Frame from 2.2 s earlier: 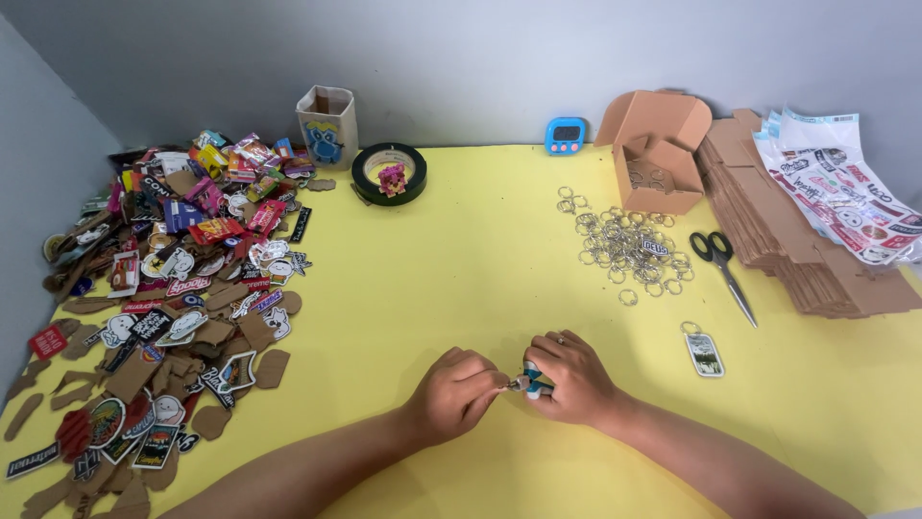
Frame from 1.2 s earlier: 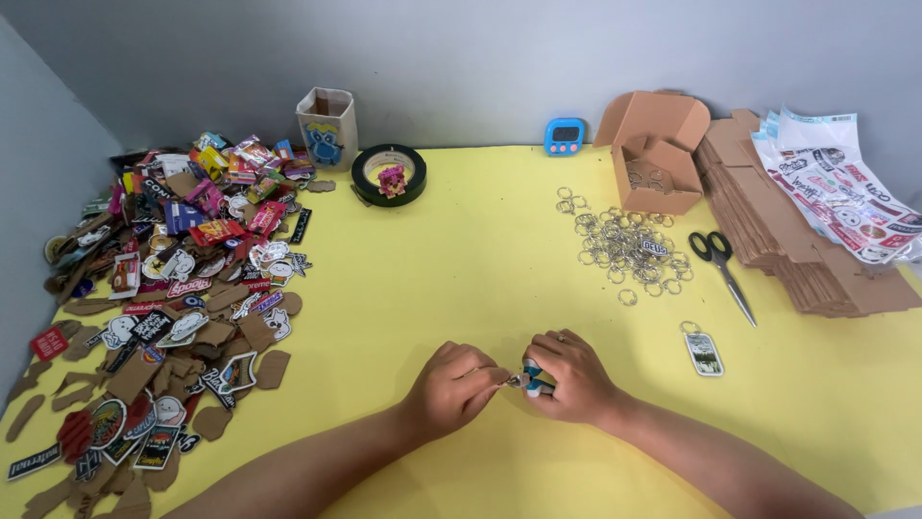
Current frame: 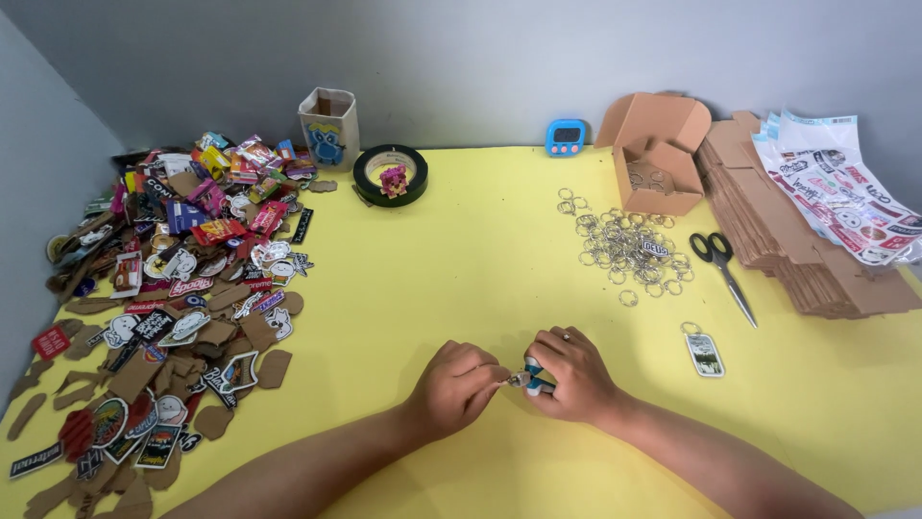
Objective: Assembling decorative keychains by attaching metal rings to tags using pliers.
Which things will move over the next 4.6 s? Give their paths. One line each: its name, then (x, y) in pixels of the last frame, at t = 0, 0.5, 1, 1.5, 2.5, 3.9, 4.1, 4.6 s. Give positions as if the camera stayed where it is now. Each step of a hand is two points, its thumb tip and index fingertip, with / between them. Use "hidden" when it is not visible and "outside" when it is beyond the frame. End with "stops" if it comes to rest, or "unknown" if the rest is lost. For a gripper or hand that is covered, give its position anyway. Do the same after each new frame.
teal-handled pliers: (533, 378) (532, 377) (532, 377) (532, 375) (532, 373) (531, 350) (526, 372) (525, 355)
small white cartoon tag with key ring: (509, 382) (508, 381) (506, 379) (507, 375) (505, 373) (497, 362) (495, 360) (486, 348)
left hand: (497, 376)/(507, 380) (499, 378)/(506, 381) (496, 378)/(503, 381) (499, 373)/(506, 379) (497, 370)/(505, 378) (499, 356)/(498, 365) (495, 353)/(497, 362) (480, 336)/(487, 352)
right hand: (530, 374)/(539, 369) (529, 373)/(539, 369) (526, 371)/(537, 369) (526, 369)/(535, 367) (531, 369)/(538, 367) (513, 376)/(513, 375) (513, 386)/(519, 355) (516, 367)/(521, 339)

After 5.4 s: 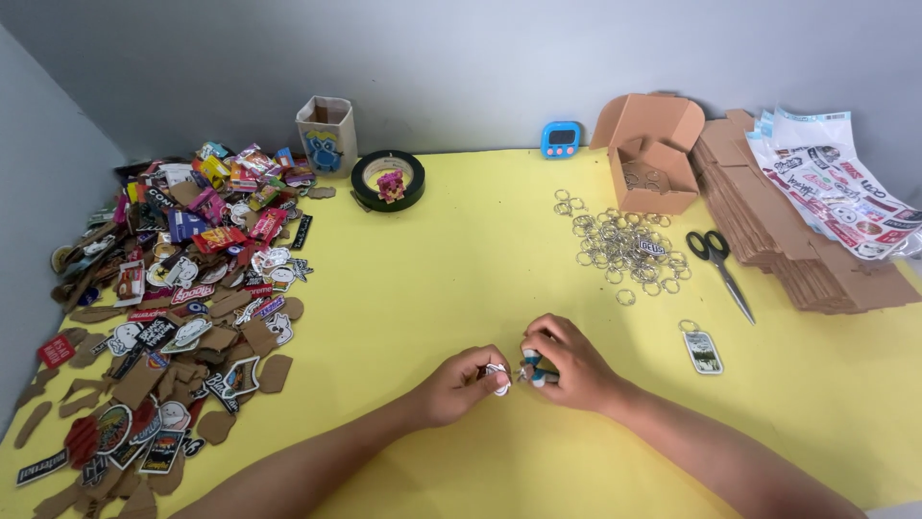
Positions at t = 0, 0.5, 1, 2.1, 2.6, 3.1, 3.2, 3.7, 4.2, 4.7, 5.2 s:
teal-handled pliers: (534, 371) (532, 378) (533, 379) (530, 381) (529, 381) (528, 382) (529, 382) (529, 381) (530, 382) (531, 385) (544, 338)
small white cartoon tag with key ring: (498, 379) (501, 390) (501, 390) (500, 392) (497, 390) (497, 395) (497, 395) (494, 391) (494, 393) (495, 393) (487, 355)
left hand: (508, 382)/(502, 387) (511, 385)/(506, 397) (511, 387)/(509, 396) (508, 387)/(506, 398) (506, 382)/(501, 396) (507, 388)/(501, 401) (509, 388)/(503, 401) (505, 385)/(497, 398) (504, 387)/(498, 398) (505, 390)/(497, 402) (495, 353)/(494, 356)
right hand: (528, 369)/(527, 356) (527, 375)/(526, 362) (522, 378)/(527, 364) (522, 374)/(524, 361) (517, 376)/(525, 362) (521, 373)/(525, 362) (517, 376)/(524, 362) (512, 382)/(523, 363) (520, 380)/(528, 367) (518, 380)/(530, 370) (531, 354)/(538, 315)

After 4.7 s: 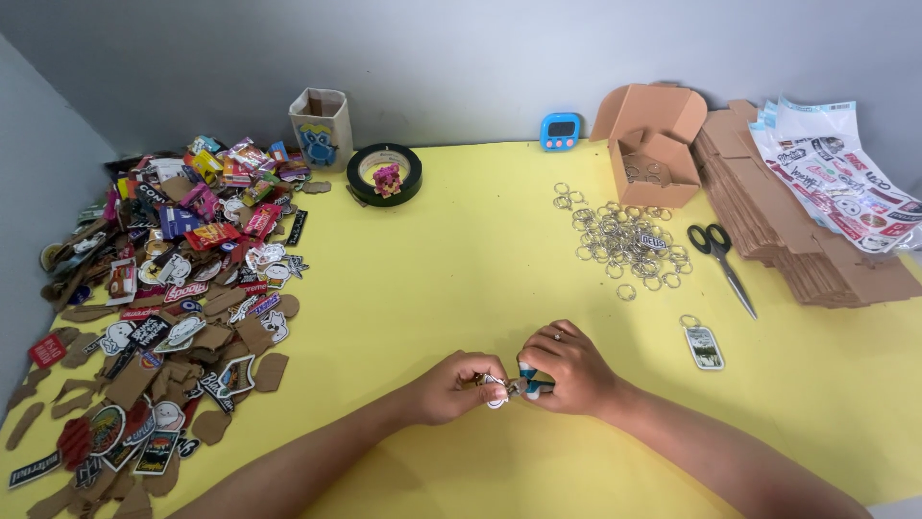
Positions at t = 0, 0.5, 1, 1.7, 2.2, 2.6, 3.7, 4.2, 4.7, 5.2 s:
teal-handled pliers: (530, 382) (543, 335) (530, 349) stops
small white cartoon tag with key ring: (494, 392) (485, 352) (494, 341) (511, 365) (684, 317) (701, 341) stops
left hand: (504, 388)/(496, 401) (494, 351)/(493, 354) (482, 342)/(500, 331) (500, 366)/(507, 376) (497, 384)/(518, 373) (498, 387)/(519, 369) (229, 289)/(248, 291) (252, 309)/(211, 305) (181, 303)/(208, 294) (280, 249)/(295, 243)
right hand: (517, 378)/(529, 368) (530, 351)/(537, 311) (515, 360)/(503, 352) (537, 333)/(536, 333) (667, 291)/(669, 291) (709, 302)/(706, 293) (516, 446)/(514, 447) stops

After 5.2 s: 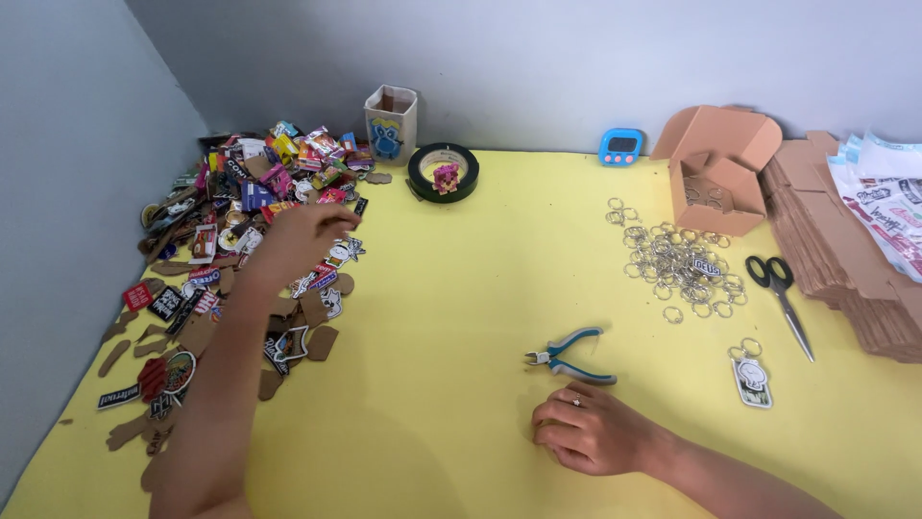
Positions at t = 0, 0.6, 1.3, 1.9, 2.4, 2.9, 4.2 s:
teal-handled pliers: (566, 356) (566, 356) (566, 356) (566, 356) (594, 342) (627, 315) (632, 313)
left hand: (346, 228)/(359, 224) (530, 388)/(543, 334) (529, 374)/(535, 364) (528, 365)/(530, 362) (529, 373)/(528, 365) stops
right hand: (545, 439)/(542, 442) (553, 401)/(545, 392) (566, 368)/(569, 362) (607, 339)/(587, 324) (635, 320)/(622, 308) (671, 318)/(666, 309) (587, 355)/(577, 346)

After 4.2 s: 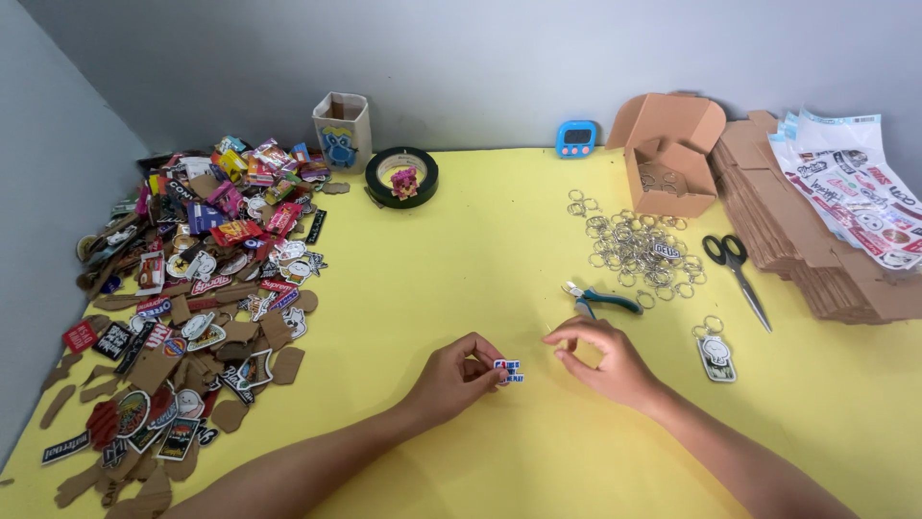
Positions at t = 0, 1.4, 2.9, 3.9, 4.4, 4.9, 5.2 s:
thin metal needle: (558, 347) (523, 372) (523, 377) (521, 377) (524, 376) stops
left hand: (503, 373)/(497, 368) (512, 379)/(497, 381) stops
right hand: (558, 350)/(548, 342) (530, 381)/(539, 383) (532, 383)/(542, 390) (524, 385)/(538, 393) (527, 384)/(540, 389) stops

